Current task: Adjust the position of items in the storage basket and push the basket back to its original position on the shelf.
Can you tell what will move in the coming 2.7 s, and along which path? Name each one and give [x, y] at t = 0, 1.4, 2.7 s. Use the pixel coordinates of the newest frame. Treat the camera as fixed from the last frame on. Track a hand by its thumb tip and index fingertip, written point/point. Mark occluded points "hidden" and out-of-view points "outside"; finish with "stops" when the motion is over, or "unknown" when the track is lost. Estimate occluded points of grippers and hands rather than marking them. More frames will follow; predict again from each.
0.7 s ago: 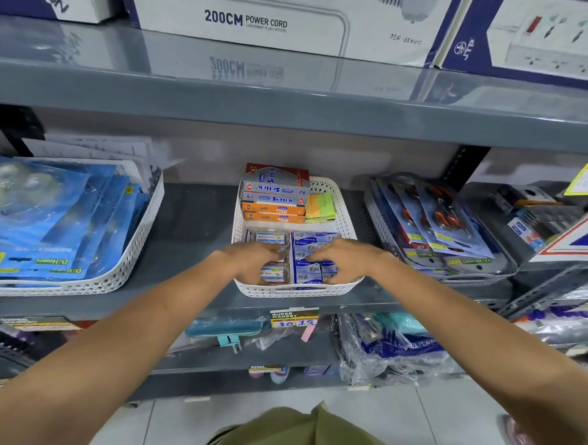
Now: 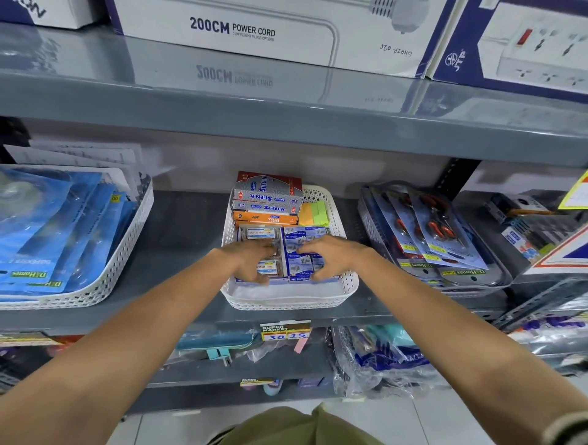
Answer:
white perforated plastic basket: [288, 249] [289, 266] [285, 255]
open box of silver packs: [259, 253] [261, 271] [260, 259]
open box of small blue packs: [306, 253] [314, 270] [312, 259]
left hand: [268, 281]/[276, 245] [227, 255]/[238, 246] [224, 241]/[230, 237]
right hand: [312, 279]/[299, 250] [347, 254]/[339, 243] [341, 241]/[335, 237]

